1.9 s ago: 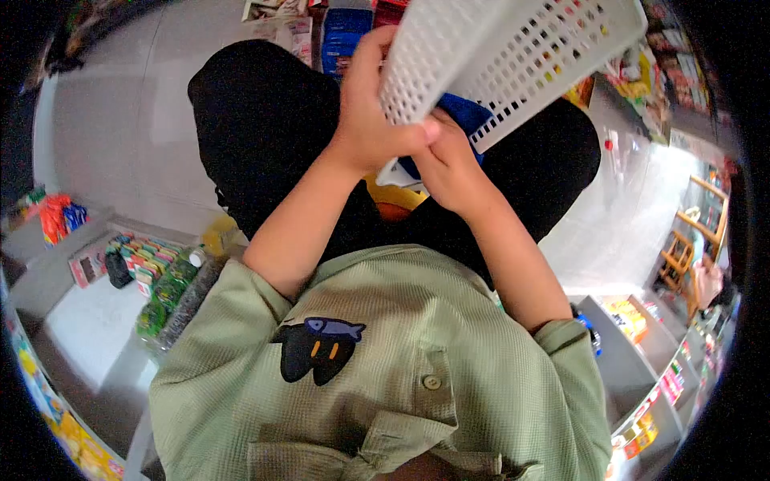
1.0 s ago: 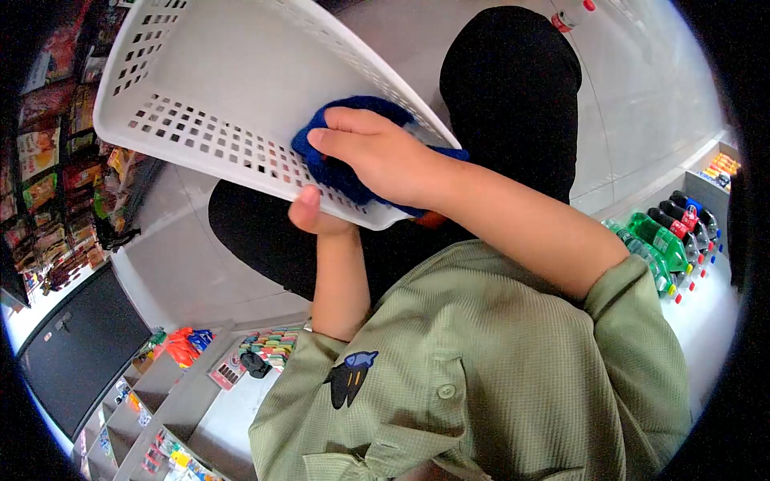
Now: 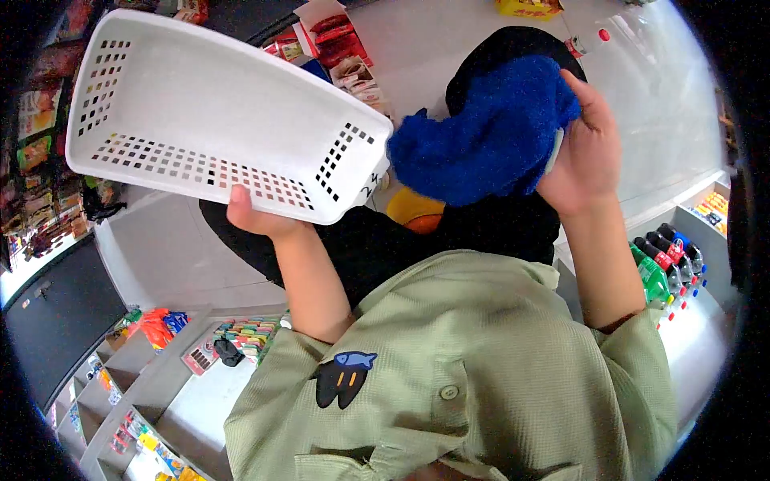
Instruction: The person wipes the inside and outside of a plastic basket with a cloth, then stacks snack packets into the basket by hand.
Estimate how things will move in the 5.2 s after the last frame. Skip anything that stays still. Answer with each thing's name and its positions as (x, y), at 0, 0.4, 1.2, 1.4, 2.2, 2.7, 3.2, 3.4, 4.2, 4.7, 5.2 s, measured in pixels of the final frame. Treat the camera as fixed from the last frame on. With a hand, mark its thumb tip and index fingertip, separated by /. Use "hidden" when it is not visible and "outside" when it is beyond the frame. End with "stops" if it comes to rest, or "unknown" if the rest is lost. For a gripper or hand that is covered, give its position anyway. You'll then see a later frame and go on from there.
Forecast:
white perforated plastic basket: (223, 120) (227, 139) (252, 128) (269, 122) (225, 154) (307, 135) (339, 105) (333, 112) (333, 128) (323, 113) (314, 138)
blue cleaning cloth: (487, 135) (495, 125) (447, 124) (389, 140) (467, 87) (414, 101) (412, 111) (413, 116) (382, 139) (344, 167) (420, 152)
left hand: (237, 190)/(231, 125) (211, 200)/(221, 132) (246, 172)/(235, 126) (265, 168)/(241, 130) (215, 213)/(222, 145) (265, 178)/(284, 123) (290, 132)/(283, 111) (281, 131)/(307, 105) (292, 153)/(325, 130) (297, 158)/(328, 132) (264, 168)/(302, 132)
right hand: (560, 75)/(525, 69) (549, 77)/(512, 73) (471, 76)/(457, 75) (410, 165)/(396, 145) (505, 50)/(485, 36) (412, 82)/(405, 64) (380, 141)/(380, 110) (376, 145)/(394, 113) (404, 170)/(372, 144) (359, 199)/(341, 179) (430, 151)/(418, 141)

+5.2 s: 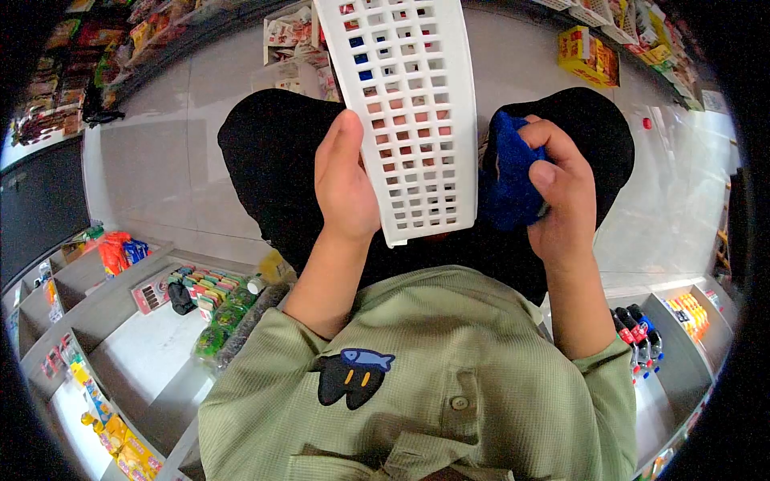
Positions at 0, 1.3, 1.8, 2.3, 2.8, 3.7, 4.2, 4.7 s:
white perforated plastic basket: (407, 108) (446, 121) (448, 129) (441, 151) (422, 139) (392, 140) (401, 147) (395, 144)
blue cleaning cloth: (513, 168) (452, 162) (456, 170) (545, 173) (535, 179) (522, 158) (529, 160) (517, 170)
left hand: (340, 116)/(391, 96) (419, 141)/(431, 138) (424, 151)/(438, 157) (378, 141)/(414, 133) (349, 128)/(391, 123) (338, 117)/(372, 104) (338, 115)/(374, 100) (334, 114)/(367, 102)
right hand: (524, 172)/(513, 157) (455, 195)/(438, 169) (463, 198)/(445, 181) (549, 182)/(541, 151) (570, 165)/(532, 128) (535, 149)/(547, 122) (529, 169)/(537, 102) (531, 186)/(534, 147)

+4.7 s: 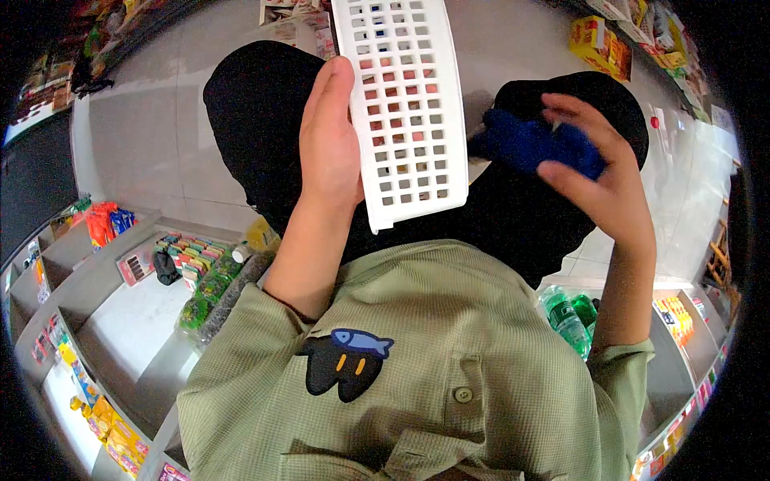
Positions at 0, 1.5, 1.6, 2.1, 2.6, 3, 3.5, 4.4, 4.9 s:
white perforated plastic basket: (403, 102) (462, 62) (469, 56) (499, 140) (509, 73) (495, 138) (506, 138) (494, 149) (496, 139)
blue cleaning cloth: (535, 144) (466, 111) (470, 104) (557, 23) (536, 111) (572, 62) (593, 44) (545, 68) (595, 54)
left hand: (336, 64)/(375, 54) (409, 92)/(452, 93) (408, 83)/(458, 82) (470, 206)/(491, 136) (443, 188)/(460, 121) (458, 214)/(481, 151) (452, 226)/(475, 161) (453, 225)/(480, 158) (443, 228)/(467, 158)
right hand: (549, 163)/(555, 123) (462, 156)/(457, 122) (469, 143)/(464, 106) (556, 36)/(565, 4) (462, 215)/(461, 196) (560, 74)/(588, 56) (570, 45)/outside (540, 83)/(544, 42) (588, 25)/(583, 30)

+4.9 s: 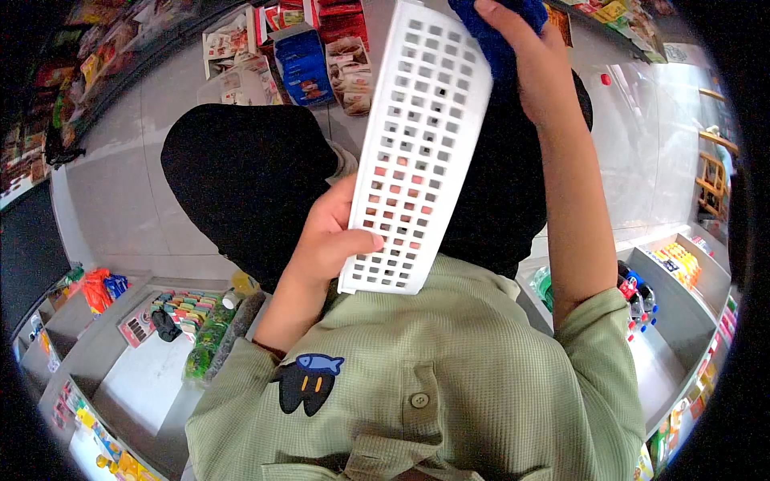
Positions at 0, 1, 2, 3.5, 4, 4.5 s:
white perforated plastic basket: (415, 147) (380, 153) (374, 114) (362, 138) (353, 143) (397, 176)
blue cleaning cloth: (499, 30) (449, 30) (453, 15) (456, 156) (441, 190) (447, 105)
left hand: (380, 242)/(394, 172) (352, 187)/(369, 149) (352, 178)/(363, 142) (314, 121)/(353, 100) (297, 121)/(346, 101) (351, 139)/(397, 142)
right hand: (481, 3)/(484, 10) (424, 28)/outside (419, 22)/outside (441, 170)/(446, 118) (421, 207)/(420, 172) (432, 106)/(433, 73)

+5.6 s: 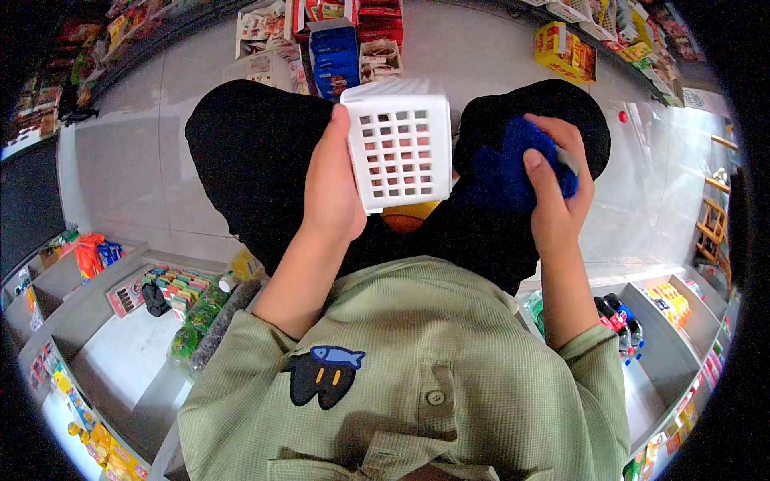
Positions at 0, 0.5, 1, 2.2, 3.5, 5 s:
white perforated plastic basket: (398, 147) (428, 162) (426, 119) (491, 149) (467, 142) (456, 146)
blue cleaning cloth: (520, 166) (505, 175) (458, 224) (542, 154) (547, 68) (521, 39)
left hand: (336, 107)/(382, 98) (368, 135)/(418, 137) (403, 178)/(424, 146) (426, 236)/(445, 204) (408, 229)/(423, 194) (407, 216)/(418, 195)
right hand: (528, 157)/(532, 127) (492, 178)/(494, 146) (451, 245)/(440, 212) (530, 152)/(542, 120) (529, 67)/(541, 43) (512, 35)/(526, 29)

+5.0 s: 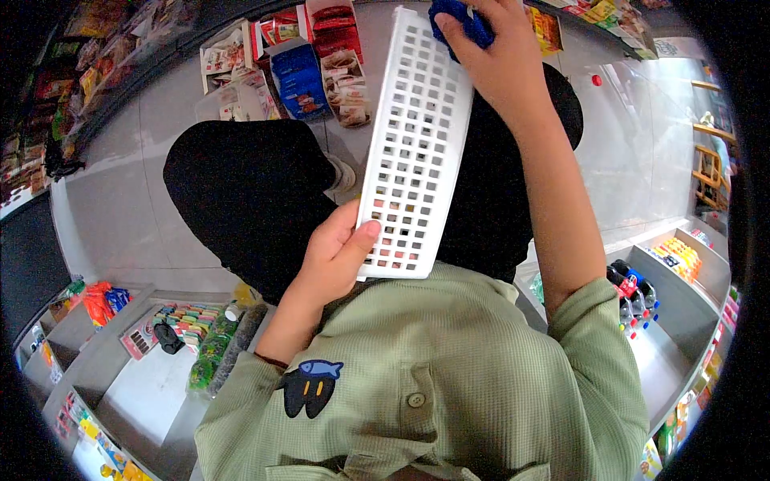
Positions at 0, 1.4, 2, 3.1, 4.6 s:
white perforated plastic basket: (415, 147) (378, 139) (364, 121) (324, 125) (326, 164)
blue cleaning cloth: (460, 24) (451, 49) (457, 106) (429, 152) (434, 178)
left hand: (376, 225)/(387, 202) (341, 214)/(352, 186) (291, 110)/(339, 86) (343, 167)/(329, 110) (345, 210)/(328, 149)
right hand: (449, 22)/(464, 12) (426, 0)/(421, 31) (414, 144)/(424, 58) (413, 159)/(410, 120) (409, 170)/(409, 146)

